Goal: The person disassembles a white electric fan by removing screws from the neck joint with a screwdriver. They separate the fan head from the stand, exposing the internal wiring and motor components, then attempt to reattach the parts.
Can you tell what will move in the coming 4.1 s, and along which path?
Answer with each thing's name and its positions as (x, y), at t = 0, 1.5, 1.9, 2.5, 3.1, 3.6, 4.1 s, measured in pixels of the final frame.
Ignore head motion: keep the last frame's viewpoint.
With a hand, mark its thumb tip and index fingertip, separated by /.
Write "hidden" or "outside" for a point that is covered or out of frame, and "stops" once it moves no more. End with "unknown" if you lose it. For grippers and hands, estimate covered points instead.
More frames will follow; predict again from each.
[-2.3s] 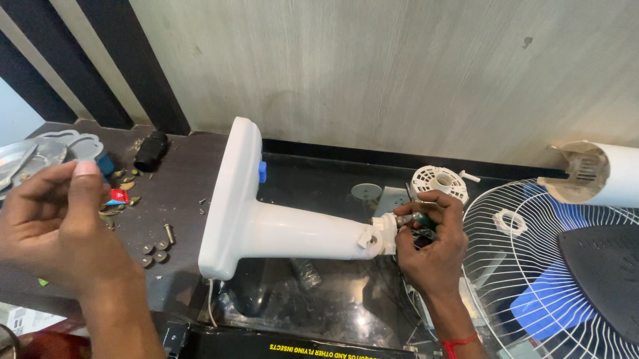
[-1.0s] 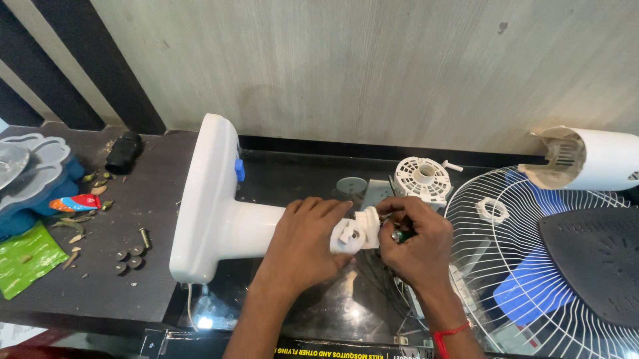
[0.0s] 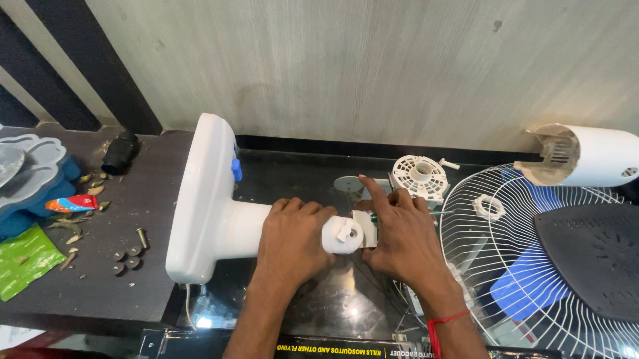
green-handled screwdriver: hidden (374, 230) (326, 289) (328, 297) stops
left hand: (327, 250)/(333, 216) (356, 266)/(341, 190) (299, 285)/(306, 209) (318, 273)/(316, 209) (319, 256)/(322, 216) stops
right hand: (368, 255)/(362, 173) (380, 236)/(384, 229) (343, 285)/(337, 285) (335, 233)/(351, 230) (333, 237)/(357, 239) (348, 245)/(337, 231) (331, 225)/(362, 256)

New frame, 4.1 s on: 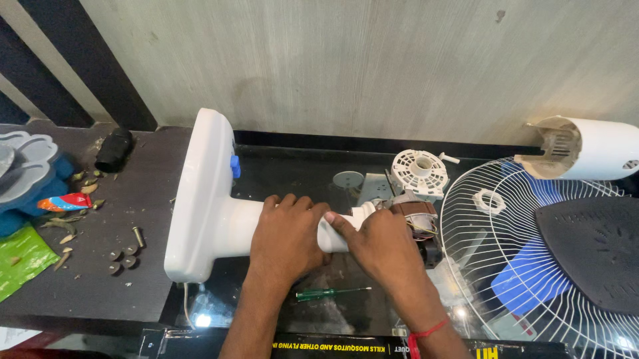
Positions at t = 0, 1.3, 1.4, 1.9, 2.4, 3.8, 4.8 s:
right hand: (333, 220)/(364, 251) (340, 228)/(356, 217) (342, 239)/(351, 218) (371, 260)/(346, 253) (362, 238)/(347, 214) (357, 236)/(340, 228) (357, 250)/(337, 207)

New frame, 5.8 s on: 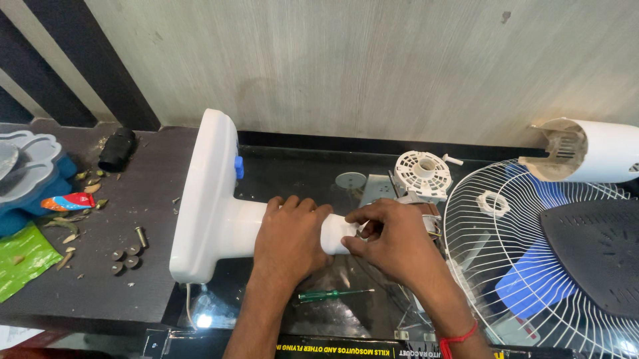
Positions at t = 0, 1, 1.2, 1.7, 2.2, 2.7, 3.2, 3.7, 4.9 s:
left hand: (323, 256)/(327, 213) (323, 256)/(327, 213) (324, 257)/(327, 213) (324, 258)/(326, 214) (324, 256)/(328, 213) (349, 246)/(342, 224) (342, 249)/(340, 238) (333, 233)/(337, 220) (332, 264)/(328, 215)
right hand: (345, 243)/(347, 218) (345, 242)/(352, 217) (358, 245)/(341, 209) (345, 231)/(359, 220) (350, 245)/(335, 222) (361, 242)/(359, 218) (357, 229)/(349, 217) (357, 245)/(348, 220) (360, 230)/(351, 221)

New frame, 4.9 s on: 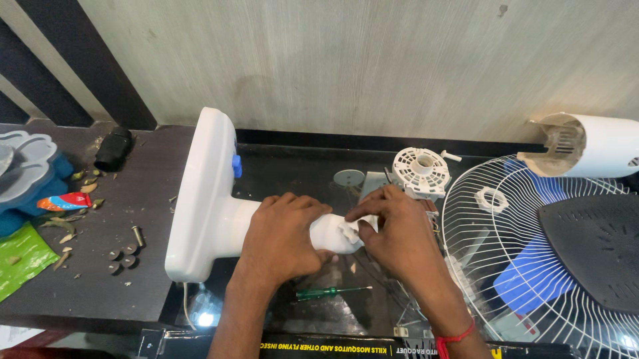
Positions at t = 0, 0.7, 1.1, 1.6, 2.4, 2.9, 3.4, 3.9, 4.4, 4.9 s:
right hand: (359, 227)/(350, 218) (357, 237)/(342, 233) (347, 238)/(352, 210) (355, 240)/(335, 231) (359, 235)/(346, 230) (347, 238)/(349, 222) (358, 239)/(338, 234) (352, 242)/(340, 227) (359, 231)/(343, 216) (359, 237)/(346, 223)

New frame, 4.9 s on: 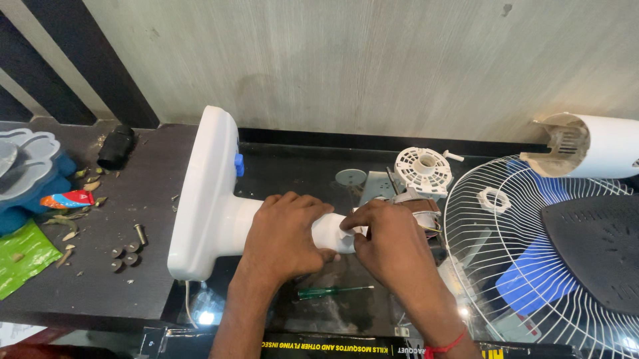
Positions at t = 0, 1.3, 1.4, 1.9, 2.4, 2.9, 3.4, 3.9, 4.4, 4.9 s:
right hand: (359, 237)/(346, 222) (358, 230)/(346, 212) (358, 231)/(358, 216) (360, 236)/(344, 224) (348, 239)/(362, 223) (358, 233)/(349, 216) (342, 242)/(353, 215) (356, 234)/(336, 231) (345, 238)/(350, 216) (355, 236)/(339, 231)

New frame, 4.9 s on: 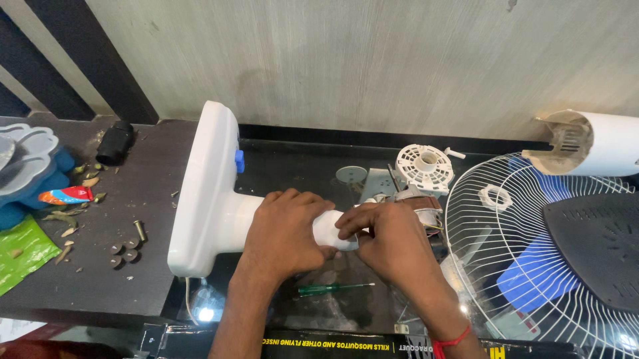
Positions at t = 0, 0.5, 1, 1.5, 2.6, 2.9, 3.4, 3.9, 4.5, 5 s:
white plastic wing knob with bolt: (357, 231) (354, 228) (353, 227) (356, 226) (356, 201) (340, 196) (187, 175) (94, 194) (149, 223) (154, 222)
left hand: (330, 257)/(330, 209) (331, 256)/(328, 208) (327, 252)/(328, 210) (336, 256)/(333, 206) (343, 211)/(340, 191) (330, 199)/(325, 182) (175, 175)/(160, 155) (83, 190)/(59, 177) (147, 223)/(136, 214) (133, 212)/(106, 186)
right hand: (356, 236)/(340, 231) (352, 240)/(347, 214) (344, 251)/(349, 212) (346, 242)/(353, 211) (359, 222)/(356, 184) (353, 212)/(362, 175) (347, 211)/(350, 194) (346, 211)/(348, 196) (349, 210)/(351, 197) (379, 190)/(386, 180)

